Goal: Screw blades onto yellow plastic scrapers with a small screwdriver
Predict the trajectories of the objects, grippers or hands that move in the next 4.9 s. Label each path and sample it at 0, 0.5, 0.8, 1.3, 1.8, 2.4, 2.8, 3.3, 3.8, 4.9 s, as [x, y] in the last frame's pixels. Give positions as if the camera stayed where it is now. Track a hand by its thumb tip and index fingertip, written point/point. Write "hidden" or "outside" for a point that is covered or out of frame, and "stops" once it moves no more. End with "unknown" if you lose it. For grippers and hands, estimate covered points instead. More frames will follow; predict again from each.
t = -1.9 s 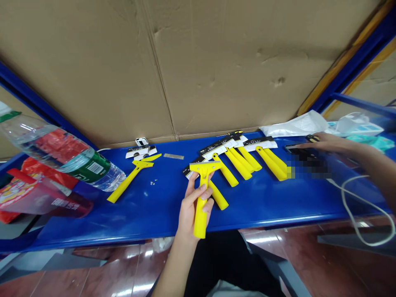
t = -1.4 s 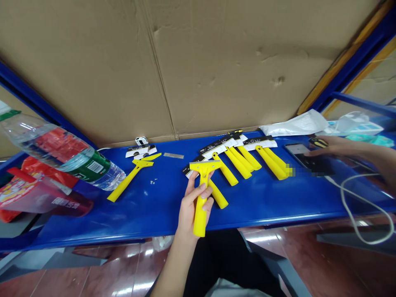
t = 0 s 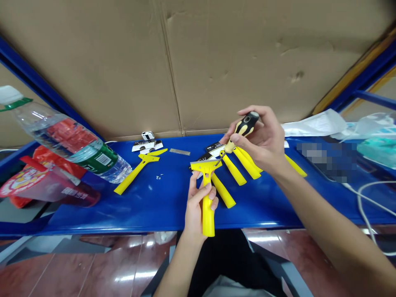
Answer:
black and yellow screwdriver: [240, 133] [233, 142] [234, 145] [239, 148] [243, 149] [235, 150] [237, 148] [237, 150] [240, 149] [235, 148]
right hand: [231, 143]/[239, 116] [229, 155]/[231, 121] [221, 162]/[234, 126] [227, 162]/[239, 122] [229, 165]/[245, 121] [231, 165]/[236, 127] [233, 163]/[240, 124] [226, 166]/[238, 126] [234, 161]/[241, 124] [226, 164]/[232, 126]

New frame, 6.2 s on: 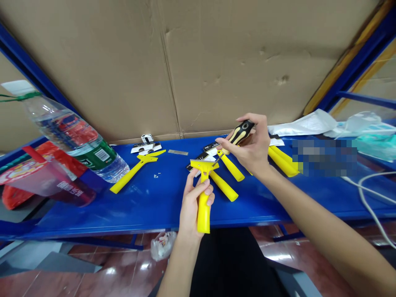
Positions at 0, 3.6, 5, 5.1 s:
yellow plastic scraper: [204, 195] [128, 204] [183, 124] [184, 125]
black and yellow screwdriver: [238, 136] hidden [232, 172] [232, 172]
black and white card sleeve: [142, 148] hidden [193, 144] [193, 145]
left hand: [210, 180]/[199, 168] [123, 190]/[120, 177] [183, 122]/[175, 116] [185, 123]/[176, 117]

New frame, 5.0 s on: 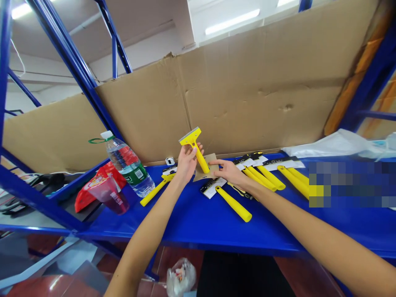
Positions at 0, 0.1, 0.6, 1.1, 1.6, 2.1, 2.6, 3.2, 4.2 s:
yellow plastic scraper: [197, 150] [198, 150] [207, 158] [215, 156] [217, 151] [217, 153] [211, 158] [211, 160] [212, 167]
black and white card sleeve: [206, 166] [206, 166] [206, 162] [209, 154] [219, 151] [211, 155] [199, 144] [201, 146] [204, 154]
left hand: [198, 149]/[192, 145] [199, 150]/[193, 145] [207, 155]/[202, 152] [188, 144]/[197, 147] [215, 161]/[205, 149] [205, 155]/[204, 150] [175, 142]/[188, 143] [195, 149]/[191, 143] [198, 151]/[198, 150]
right hand: [210, 175]/[207, 164] [210, 171]/[209, 163] [209, 167]/[212, 161] [213, 162]/[216, 158] [219, 161]/[218, 154] [216, 162]/[217, 151] [213, 167]/[207, 151] [210, 170]/[212, 153] [209, 173]/[200, 158]

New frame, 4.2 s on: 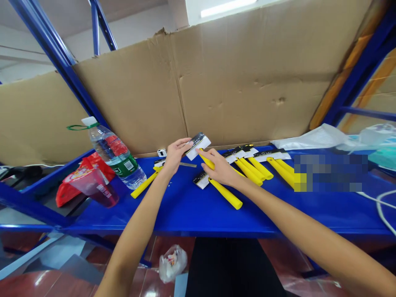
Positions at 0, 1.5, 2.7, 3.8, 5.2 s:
yellow plastic scraper: [206, 158] [211, 184] stops
black and white card sleeve: [198, 145] [196, 171] stops
yellow plastic scraper: [146, 183] [150, 181] [150, 150] [149, 154] [170, 159]
thin metal blade: [188, 165] [188, 165] hidden [182, 165] [184, 122]
small yellow clamp plate: [168, 166] [168, 166] hidden [185, 155] [196, 118]
left hand: [192, 141]/[192, 140] [150, 183]/[157, 173] [155, 148]/[153, 141] [153, 151]/[151, 143] [172, 158]/[175, 150]
right hand: [203, 164]/[194, 149] [205, 169]/[206, 169] [180, 165]/[180, 162] [184, 165]/[187, 162] [182, 123]/[190, 125]

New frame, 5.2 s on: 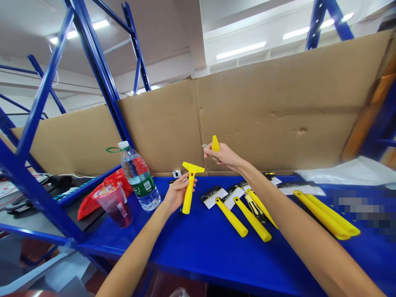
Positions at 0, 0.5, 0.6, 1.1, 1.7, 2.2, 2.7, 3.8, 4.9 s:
yellow plastic scraper: [190, 186] [190, 187] [191, 187] [190, 190] [187, 198] [186, 200] [185, 200] stops
thin metal blade: [205, 149] [207, 152] [207, 152] [200, 160] [198, 177] [195, 178] [194, 178] [190, 178] [195, 174]
small yellow clamp plate: [215, 145] [214, 146] [214, 145] [210, 151] [200, 167] [199, 165] [193, 172] [189, 173] [194, 177]
left hand: [189, 182]/[192, 174] [191, 183]/[194, 174] [191, 183]/[194, 174] [192, 183]/[193, 175] [196, 181]/[196, 181] [195, 180]/[193, 182] [194, 179]/[192, 181] [190, 180]/[190, 180] [195, 180]/[196, 184]
right hand: [202, 150]/[209, 151] [202, 147]/[209, 155] [202, 147]/[207, 153] [199, 159]/[203, 161] [196, 174]/[205, 175] [190, 165]/[197, 167] [192, 172]/[194, 170] [193, 178]/[196, 177] [194, 177]/[196, 175]

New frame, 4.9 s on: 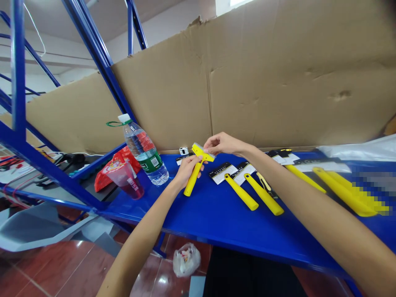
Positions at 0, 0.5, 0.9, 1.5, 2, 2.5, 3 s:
yellow plastic scraper: [194, 173] [194, 174] [195, 174] [194, 173] [172, 159] [174, 158] [181, 160]
thin metal blade: [204, 150] [204, 151] [205, 151] [204, 150] [169, 135] [170, 136] [180, 138]
small yellow clamp plate: [203, 153] [204, 154] [204, 154] [202, 153] [168, 140] [170, 140] [179, 142]
black and white card sleeve: [181, 161] [181, 161] [181, 161] [181, 161] [186, 159] [190, 166] [201, 166]
left hand: [204, 156]/[205, 161] [206, 157]/[206, 161] [205, 157]/[206, 162] [203, 156]/[205, 160] [171, 142]/[174, 147] [173, 142]/[176, 146] [182, 145]/[183, 148]
right hand: [203, 153]/[205, 151] [204, 154]/[203, 152] [205, 154]/[203, 153] [204, 153]/[202, 152] [185, 162]/[184, 159] [194, 169]/[191, 167] [229, 173]/[235, 171]

